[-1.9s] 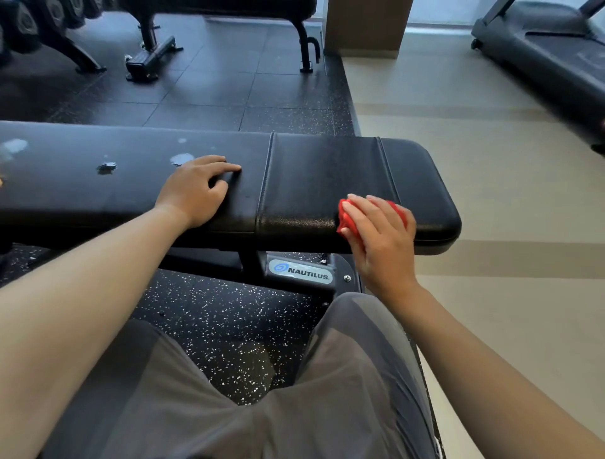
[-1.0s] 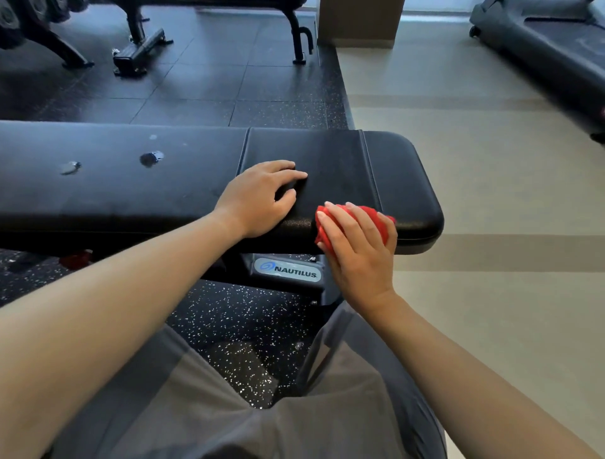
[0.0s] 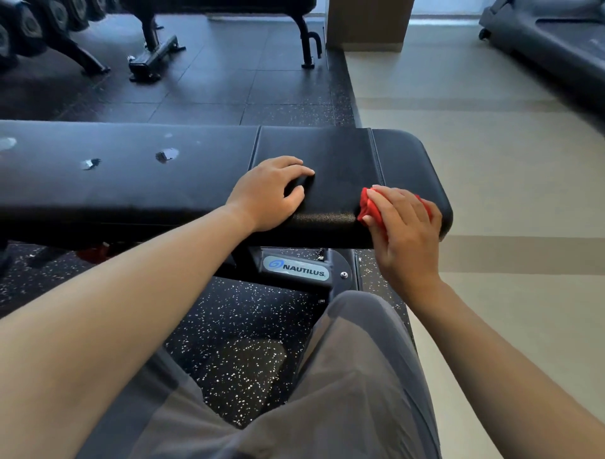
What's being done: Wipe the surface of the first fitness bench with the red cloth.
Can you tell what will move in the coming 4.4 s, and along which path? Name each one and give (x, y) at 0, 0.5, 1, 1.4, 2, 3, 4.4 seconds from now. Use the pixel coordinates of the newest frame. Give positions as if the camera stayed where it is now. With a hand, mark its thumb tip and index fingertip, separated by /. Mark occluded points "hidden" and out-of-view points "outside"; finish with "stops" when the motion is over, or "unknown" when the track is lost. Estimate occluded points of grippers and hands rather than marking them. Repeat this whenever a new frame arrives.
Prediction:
red cloth: (388, 205) (279, 182) (217, 182) (209, 188) (195, 189) (204, 157) (223, 129)
left hand: (302, 184)/(312, 171) (188, 180)/(198, 168) (166, 181)/(184, 164) (170, 182)/(182, 158) (168, 182)/(179, 157) (161, 176)/(174, 153) (164, 179)/(174, 154)
right hand: (369, 210)/(370, 190) (267, 184)/(267, 175) (204, 184)/(206, 175) (194, 196)/(204, 179) (179, 197)/(192, 172) (195, 164)/(191, 144) (216, 134)/(220, 128)

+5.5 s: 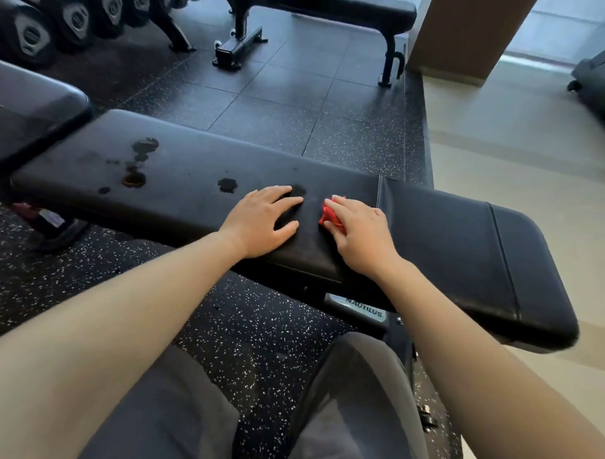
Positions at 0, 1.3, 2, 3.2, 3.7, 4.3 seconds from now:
red cloth: (334, 216) (310, 212) (297, 157) (292, 159) (312, 220) (329, 249)
left hand: (296, 222)/(299, 195) (275, 221)/(272, 188) stops
right hand: (325, 220)/(325, 200) (301, 217)/(301, 194) (290, 160)/(293, 163) (288, 161)/(290, 163) (303, 227)/(302, 206) (315, 257)/(313, 235)

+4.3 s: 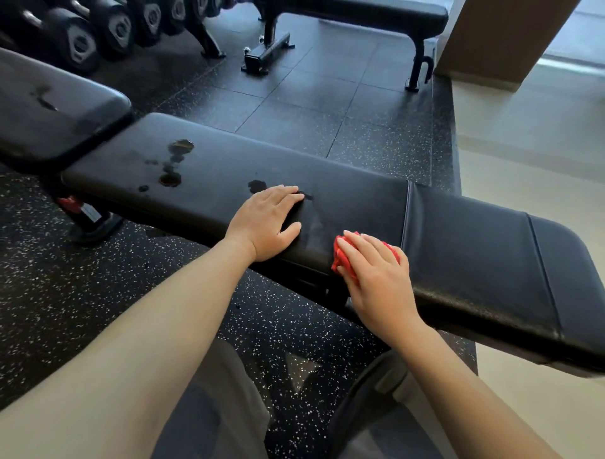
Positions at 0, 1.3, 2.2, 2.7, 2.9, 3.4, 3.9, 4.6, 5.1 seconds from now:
red cloth: (357, 254) (325, 234) (317, 242) (313, 188) (312, 193) (311, 207) (311, 161) (299, 181) (299, 151)
left hand: (299, 223)/(300, 195) (278, 209)/(293, 190) (279, 209)/(293, 187) (279, 208)/(286, 181) (278, 210)/(286, 183) (268, 195)/(272, 169) stops
right hand: (342, 262)/(340, 239) (307, 239)/(314, 225) (301, 241)/(316, 227) (304, 191)/(310, 176) (303, 196)/(309, 178) (299, 210)/(304, 188) (302, 161)/(307, 159) (291, 179)/(295, 164) (293, 149)/(295, 153)

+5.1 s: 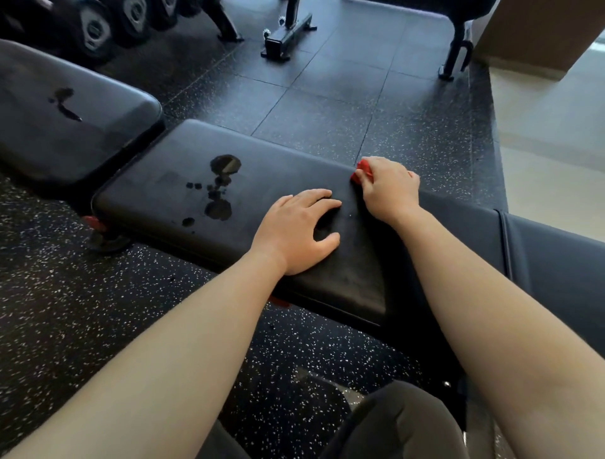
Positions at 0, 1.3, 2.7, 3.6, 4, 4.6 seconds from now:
red cloth: (365, 171) (347, 181) (348, 186) (354, 180) (358, 216) (370, 292)
left hand: (338, 230)/(339, 196) (321, 221)/(315, 187) (318, 220)/(317, 189) (318, 221)/(317, 189) (318, 219)/(317, 188) (301, 229)/(311, 203)
right hand: (359, 169)/(359, 172) (339, 184)/(340, 172) (341, 189)/(341, 177) (344, 181)/(345, 170) (349, 219)/(348, 196) (347, 302)/(348, 272)

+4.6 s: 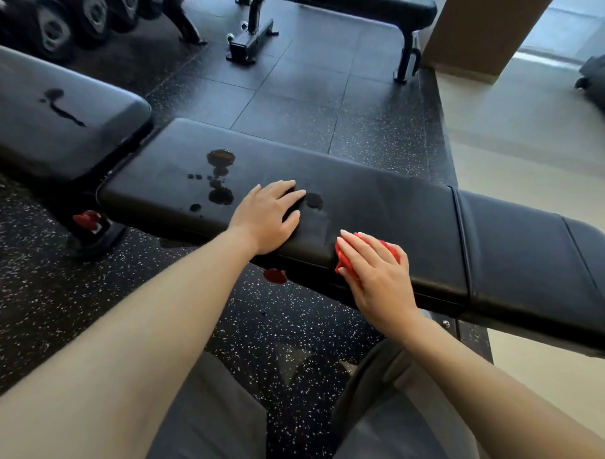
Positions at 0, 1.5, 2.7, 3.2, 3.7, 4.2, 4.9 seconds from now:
red cloth: (359, 253) (338, 158) (297, 156) (300, 193) (288, 146) (306, 201) (380, 219)
left hand: (296, 209)/(302, 187) (293, 208)/(298, 187) (269, 194)/(274, 172) (267, 195)/(272, 173) (267, 194)/(273, 174) (266, 195)/(272, 172) (292, 216)/(286, 187)
right hand: (342, 262)/(339, 240) (333, 159)/(333, 164) (290, 157)/(289, 152) (293, 195)/(293, 179) (283, 145)/(284, 150) (297, 206)/(298, 185) (372, 221)/(373, 204)

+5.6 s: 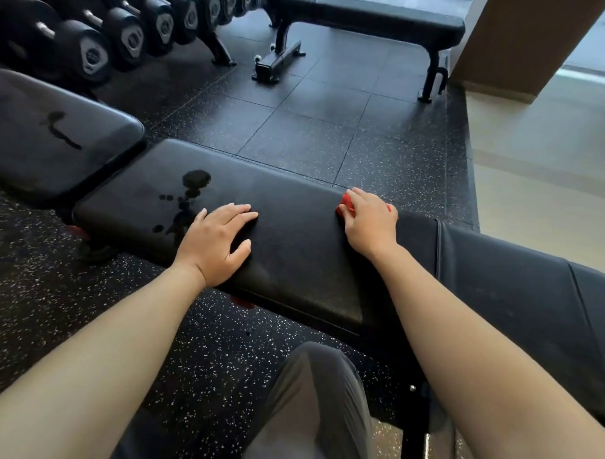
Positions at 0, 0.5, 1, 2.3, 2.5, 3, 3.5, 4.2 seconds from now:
red cloth: (349, 202) (307, 250) (241, 228) (235, 203) (240, 183) (240, 176) (226, 210) (228, 199)
left hand: (249, 240)/(255, 214) (255, 240)/(258, 210) (203, 218)/(219, 197) (197, 206)/(213, 186) stops
right hand: (343, 205)/(345, 200) (294, 254)/(299, 233) (228, 227)/(240, 214) (223, 205)/(233, 189) (230, 183)/(238, 171) (230, 177)/(239, 164) (209, 214)/(226, 192) (217, 203)/(228, 182)

